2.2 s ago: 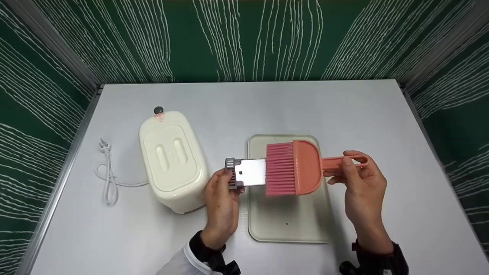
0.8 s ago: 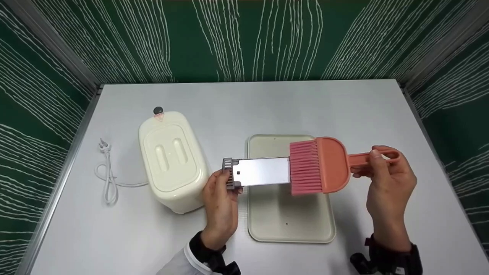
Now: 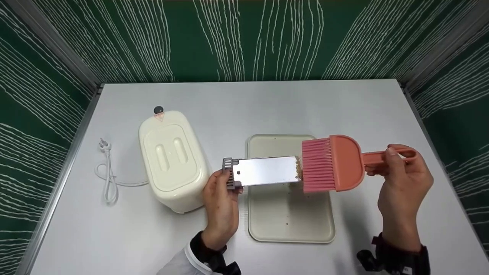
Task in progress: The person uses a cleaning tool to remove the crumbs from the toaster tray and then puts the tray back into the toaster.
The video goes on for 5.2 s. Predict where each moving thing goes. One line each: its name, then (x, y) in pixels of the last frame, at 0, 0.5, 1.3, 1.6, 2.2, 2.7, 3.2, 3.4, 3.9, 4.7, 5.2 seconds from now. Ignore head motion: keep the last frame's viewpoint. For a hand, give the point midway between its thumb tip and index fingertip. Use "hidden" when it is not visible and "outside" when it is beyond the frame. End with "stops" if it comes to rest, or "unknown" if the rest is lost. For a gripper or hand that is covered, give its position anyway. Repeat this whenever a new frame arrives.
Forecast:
metal crumb tray with gray handle: (261, 171) (261, 171) (245, 175) (242, 174) (248, 176) (255, 174) (259, 172) (260, 171) (259, 171) stops
pink hand brush: (345, 163) (343, 160) (289, 170) (286, 172) (293, 172) (303, 169) (313, 166) (317, 165) (326, 163) (335, 166) (341, 168)
left hand: (240, 169) (241, 169) (250, 171) (251, 172) (250, 172) (246, 170) (243, 169) (242, 168) (240, 168) stops
right hand: (398, 145) (397, 146) (336, 161) (331, 163) (338, 162) (348, 158) (361, 153) (365, 153) (376, 151) (388, 150) (393, 150)

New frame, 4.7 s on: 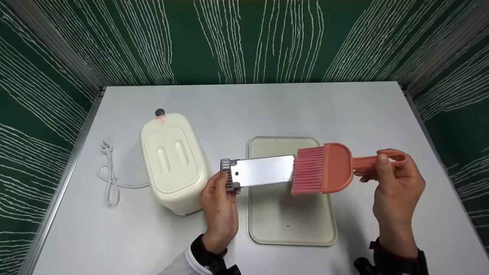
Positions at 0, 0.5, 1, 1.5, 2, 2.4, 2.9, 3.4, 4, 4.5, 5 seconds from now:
metal crumb tray with gray handle: (259, 172) (259, 170) (258, 170) (255, 179) (247, 180) (247, 180) (252, 180) (259, 178) (261, 177) stops
pink hand brush: (335, 168) (341, 170) (332, 163) (306, 173) (292, 178) (293, 179) (300, 177) (310, 175) (320, 173) (329, 172) (333, 173)
left hand: (239, 170) (238, 170) (241, 171) (252, 175) (259, 178) (257, 178) (253, 177) (249, 174) (244, 173) (242, 172) (240, 170)
right hand: (388, 153) (394, 153) (388, 152) (356, 161) (338, 169) (338, 169) (345, 166) (356, 163) (369, 160) (378, 159) (382, 157)

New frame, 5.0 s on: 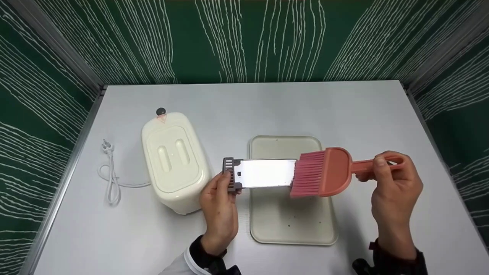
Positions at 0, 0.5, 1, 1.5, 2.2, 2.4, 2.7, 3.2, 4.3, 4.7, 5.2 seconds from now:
metal crumb tray with gray handle: (261, 173) (259, 170) (259, 169) (255, 178) (249, 180) (251, 179) (256, 177) (261, 177) (263, 175) (261, 173) (259, 170)
pink hand brush: (335, 172) (337, 177) (342, 173) (308, 169) (296, 177) (299, 176) (305, 174) (313, 173) (334, 173) (336, 174) (337, 177)
left hand: (242, 170) (239, 168) (240, 168) (253, 174) (258, 176) (255, 175) (252, 173) (248, 173) (244, 171) (242, 170) (240, 169)
right hand: (385, 156) (387, 158) (396, 158) (359, 161) (341, 169) (345, 167) (351, 165) (362, 162) (385, 158) stops

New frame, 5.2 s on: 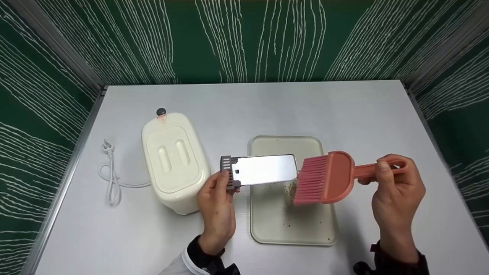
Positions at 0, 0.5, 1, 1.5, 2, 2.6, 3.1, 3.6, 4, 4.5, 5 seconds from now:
metal crumb tray with gray handle: (259, 170) (261, 171) (256, 174) (248, 177) (250, 178) (260, 177) (265, 177) (265, 176) (264, 174) (262, 171) (261, 169)
pink hand brush: (338, 177) (334, 169) (311, 167) (294, 174) (298, 175) (310, 173) (321, 173) (331, 170) (335, 170) (337, 172) (337, 176)
left hand: (240, 169) (243, 171) (250, 172) (259, 176) (255, 175) (251, 174) (250, 174) (249, 173) (246, 172) (243, 170) (242, 169)
right hand: (388, 159) (389, 158) (362, 161) (341, 167) (344, 167) (359, 163) (372, 161) (382, 159) (387, 158) stops

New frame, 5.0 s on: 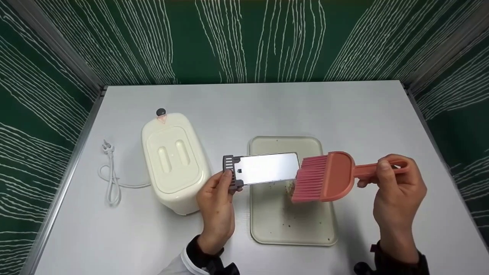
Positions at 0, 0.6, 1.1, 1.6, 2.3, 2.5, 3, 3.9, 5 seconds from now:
metal crumb tray with gray handle: (261, 169) (261, 166) (259, 176) (250, 179) (251, 179) (253, 179) (260, 176) (264, 173) (258, 167)
pink hand brush: (337, 176) (341, 176) (314, 173) (297, 176) (300, 176) (303, 175) (312, 172) (327, 168) (332, 167)
left hand: (242, 170) (243, 170) (255, 176) (263, 179) (257, 177) (256, 177) (251, 174) (248, 173) (240, 170)
right hand: (389, 160) (395, 159) (365, 163) (344, 169) (347, 168) (349, 166) (359, 163) (375, 159) (380, 158)

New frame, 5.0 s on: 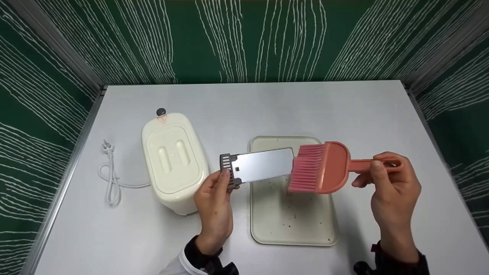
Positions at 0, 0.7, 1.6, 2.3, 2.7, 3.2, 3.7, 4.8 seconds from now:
metal crumb tray with gray handle: (258, 167) (262, 167) (252, 180) (257, 175) (261, 175) (262, 173) (261, 171) (259, 167)
pink hand brush: (333, 167) (335, 168) (299, 176) (309, 172) (316, 171) (326, 168) (332, 167) (333, 174)
left hand: (240, 170) (247, 172) (260, 178) (251, 174) (249, 174) (245, 173) (243, 173) (240, 172)
right hand: (382, 158) (386, 160) (347, 170) (358, 166) (366, 164) (378, 161) (383, 160) (382, 162)

